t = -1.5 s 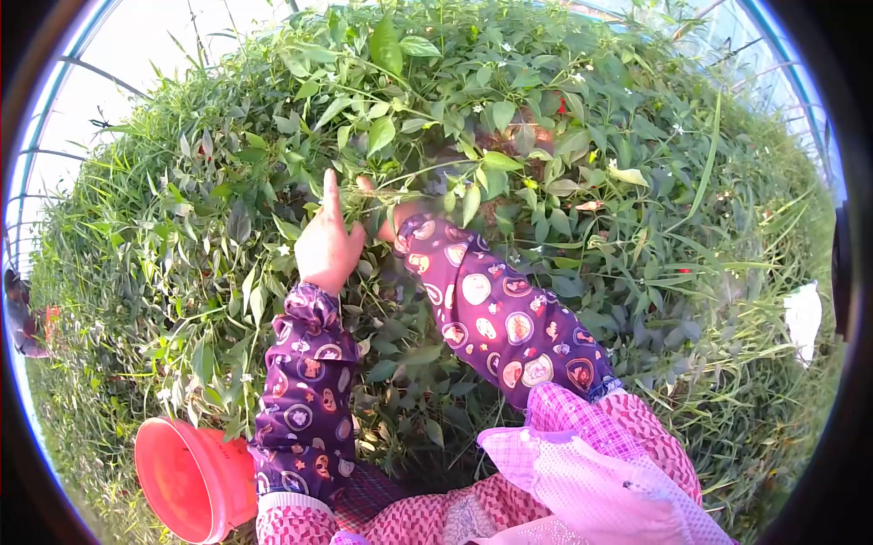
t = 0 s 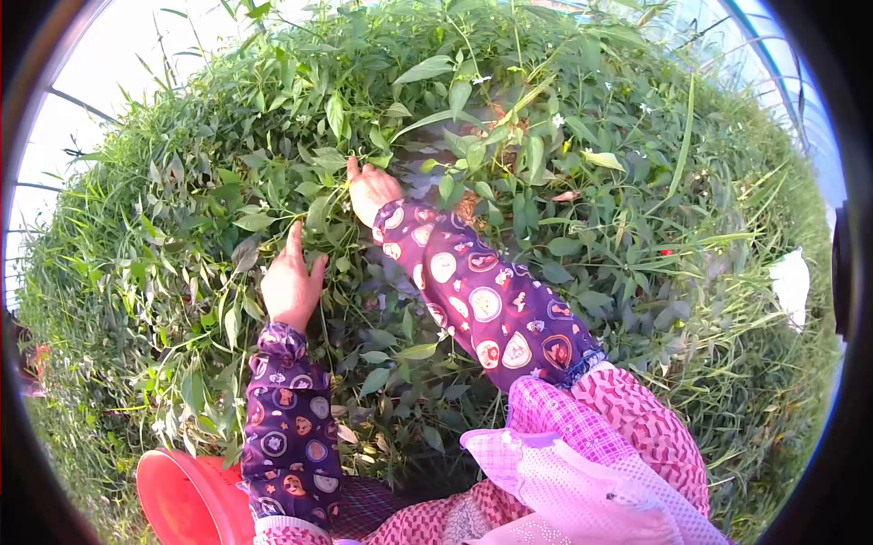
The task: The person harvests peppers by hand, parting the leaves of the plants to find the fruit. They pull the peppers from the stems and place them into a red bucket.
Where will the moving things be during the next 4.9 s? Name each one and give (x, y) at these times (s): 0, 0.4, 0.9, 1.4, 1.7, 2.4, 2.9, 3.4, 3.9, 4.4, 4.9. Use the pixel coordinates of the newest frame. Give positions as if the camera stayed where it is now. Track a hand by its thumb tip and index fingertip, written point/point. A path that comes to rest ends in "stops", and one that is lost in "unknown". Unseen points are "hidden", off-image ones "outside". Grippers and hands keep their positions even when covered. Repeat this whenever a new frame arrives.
bunch of green peppers: hidden hidden hidden hidden hidden hidden hidden (277, 122) (326, 123) (382, 128) (363, 325)
left hand: (323, 263)/(296, 229) (341, 264)/(328, 238) (348, 271)/(348, 258) (349, 276)/(352, 262) (352, 283)/(353, 266) (358, 281)/(358, 270) (365, 282)/(364, 272) (369, 282)/(368, 274) (367, 285)/(367, 273) (366, 280)/(366, 269) (259, 343)/(271, 355)
right hand: (362, 185)/(356, 155) (382, 194)/(369, 163) (393, 151)/(385, 142) (400, 156)/(399, 153) (400, 162)/(387, 141) (396, 173)/(400, 161) (414, 173)/(414, 177) (253, 119)/(259, 113) (408, 56)/(408, 44) (369, 126)/(366, 120) (332, 302)/(327, 302)

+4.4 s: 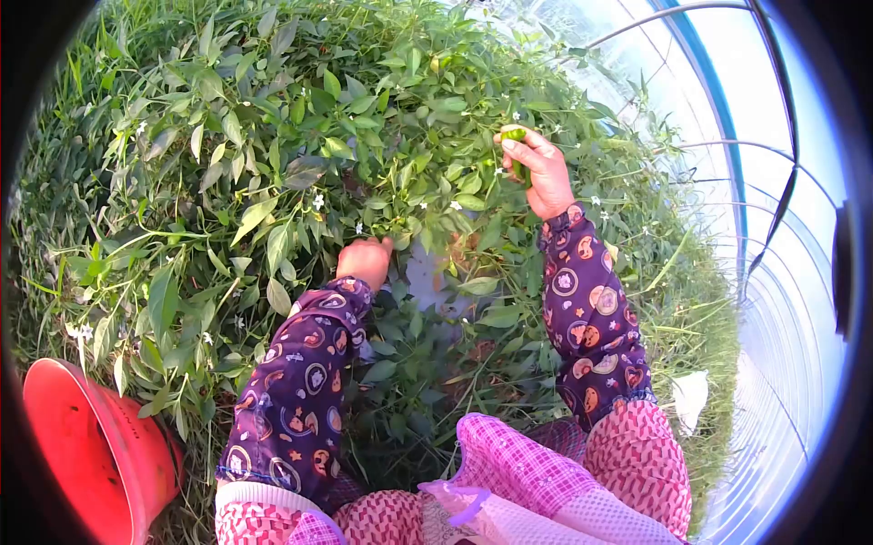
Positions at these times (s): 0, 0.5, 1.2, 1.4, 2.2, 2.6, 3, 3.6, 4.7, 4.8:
bunch of green peppers: (516, 150) (442, 298) hidden hidden hidden hidden hidden hidden hidden hidden
left hand: (377, 259)/(380, 248) (341, 276)/(345, 294) unknown
right hand: (511, 142)/(502, 134) (428, 266)/(409, 263) (300, 508)/(265, 488) outside outside outside outside outside (496, 495)/(465, 487) (493, 423)/(488, 402)

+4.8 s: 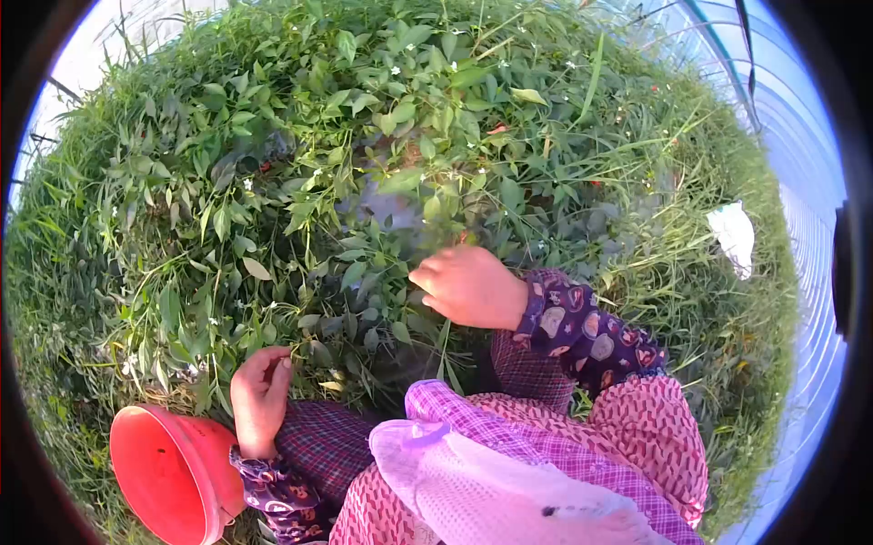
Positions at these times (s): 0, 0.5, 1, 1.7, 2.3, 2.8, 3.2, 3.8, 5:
handful of green peppers: hidden hidden hidden hidden hidden hidden hidden (460, 217) (379, 269)
left hand: (285, 364)/(285, 355) (332, 311)/(333, 305) (500, 235)/(504, 210) (423, 285)/(419, 262) (431, 287)/(428, 270) (437, 281)/(434, 268) (437, 260)/(436, 256) (449, 219)/(446, 216) (385, 247)/(394, 239)
right hand: (431, 300)/(421, 281) (542, 184)/(546, 181) (505, 279)/(498, 266) (487, 246)/(479, 235) (488, 167)/(481, 169) (474, 167)/(476, 161) (478, 169)/(470, 166) (475, 209)/(470, 211) (458, 136)/(454, 134)

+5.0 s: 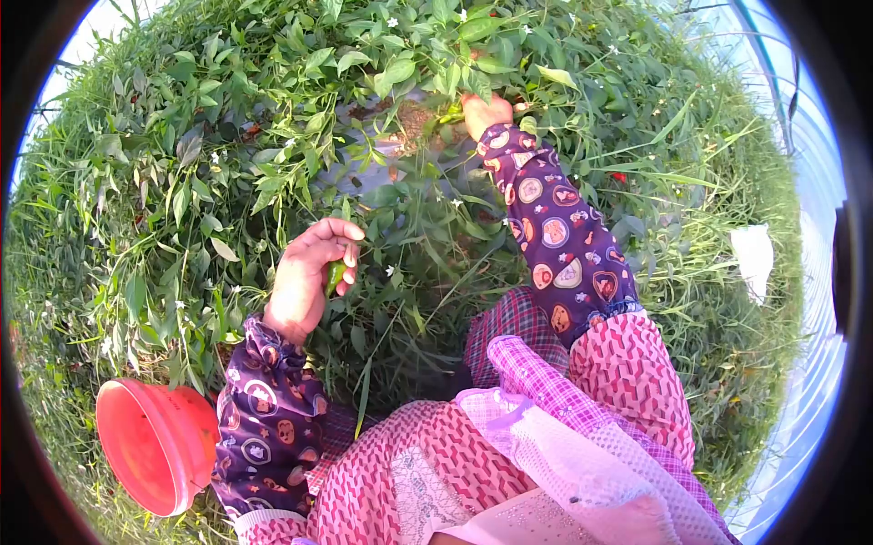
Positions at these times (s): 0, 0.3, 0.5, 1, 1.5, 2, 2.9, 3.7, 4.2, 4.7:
handful of green peppers: (334, 274) (332, 273) (331, 269) (338, 256) (347, 254) (338, 243) (330, 253) (333, 270) stops
left hand: (343, 248)/(356, 237) (342, 245)/(351, 236) (340, 238)/(348, 230) (347, 224)/(354, 219) (359, 222)/(369, 221) (332, 222)/(347, 223) (324, 220)/(336, 221) (340, 229)/(341, 231) (343, 232)/(341, 232) (345, 236)/(343, 236)
right hand: (468, 104)/(464, 102) (478, 107)/(482, 99) (496, 101)/(495, 100) (505, 115)/(501, 116) (497, 128)/(489, 126) (408, 146)/(402, 146) (458, 119)/(451, 118) (515, 62)/(510, 59) (507, 40)/(501, 46) (522, 31)/(512, 34)

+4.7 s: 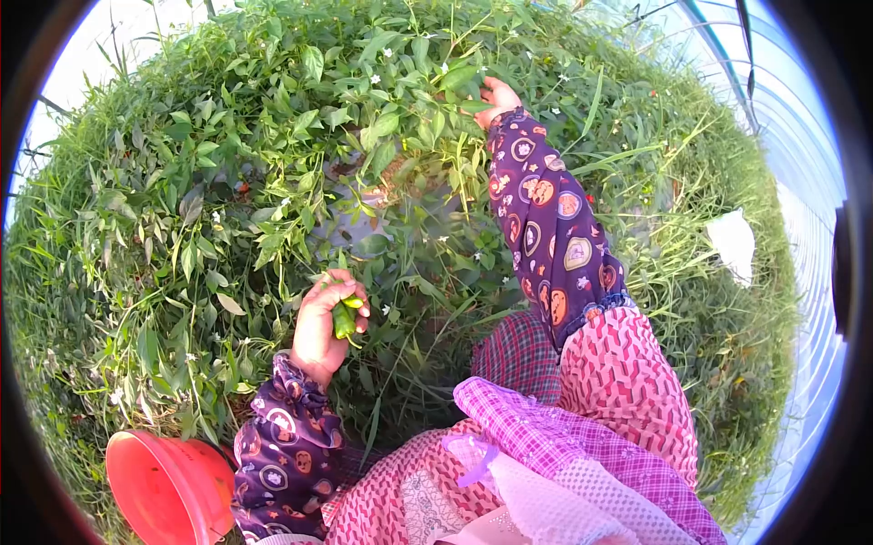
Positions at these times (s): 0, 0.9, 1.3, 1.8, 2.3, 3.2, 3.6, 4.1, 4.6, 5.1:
handful of green peppers: (345, 317) (344, 320) (364, 320) (363, 319) (360, 322) (420, 287) (385, 311) (411, 259) (430, 228) (317, 270)
left hand: (349, 283)/(347, 285) (349, 287)/(348, 286) (370, 290)/(370, 288) (369, 289)/(367, 288) (366, 291)/(364, 289) (421, 297)/(414, 275) (404, 277)/(405, 276) (426, 235)/(422, 239) (439, 230)/(441, 216) (333, 257)/(306, 239)
right hand: (485, 77)/(476, 80) (553, 152)/(541, 148) (547, 162)/(530, 158) (485, 97)/(482, 93) (503, 111)/(501, 108) (437, 292)/(443, 285) (431, 292)/(418, 275) (453, 307)/(445, 302) (450, 298)/(442, 294) (439, 304)/(438, 298)

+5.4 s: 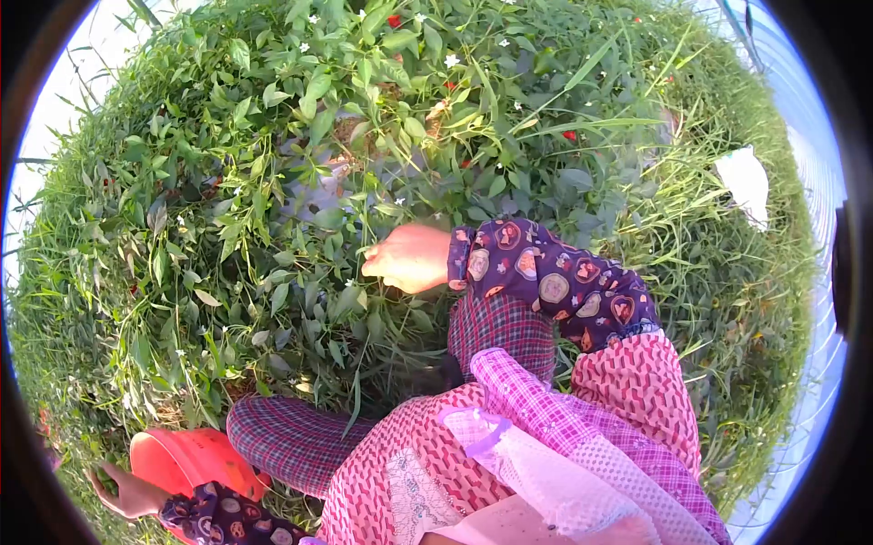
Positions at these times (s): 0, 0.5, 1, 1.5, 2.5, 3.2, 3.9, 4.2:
left hand: (102, 459)/(94, 463) (121, 390)/(109, 383) (296, 276)/(296, 269) (381, 282)/(383, 272) (358, 165)/(359, 157) (369, 170)/(369, 157) (361, 168)/(354, 163) (348, 161)/(348, 155)
right hand: (392, 277)/(385, 271) (531, 135)/(535, 124) (533, 56)/(524, 52) (401, 220)/(380, 210) (433, 247)/(423, 238) stops

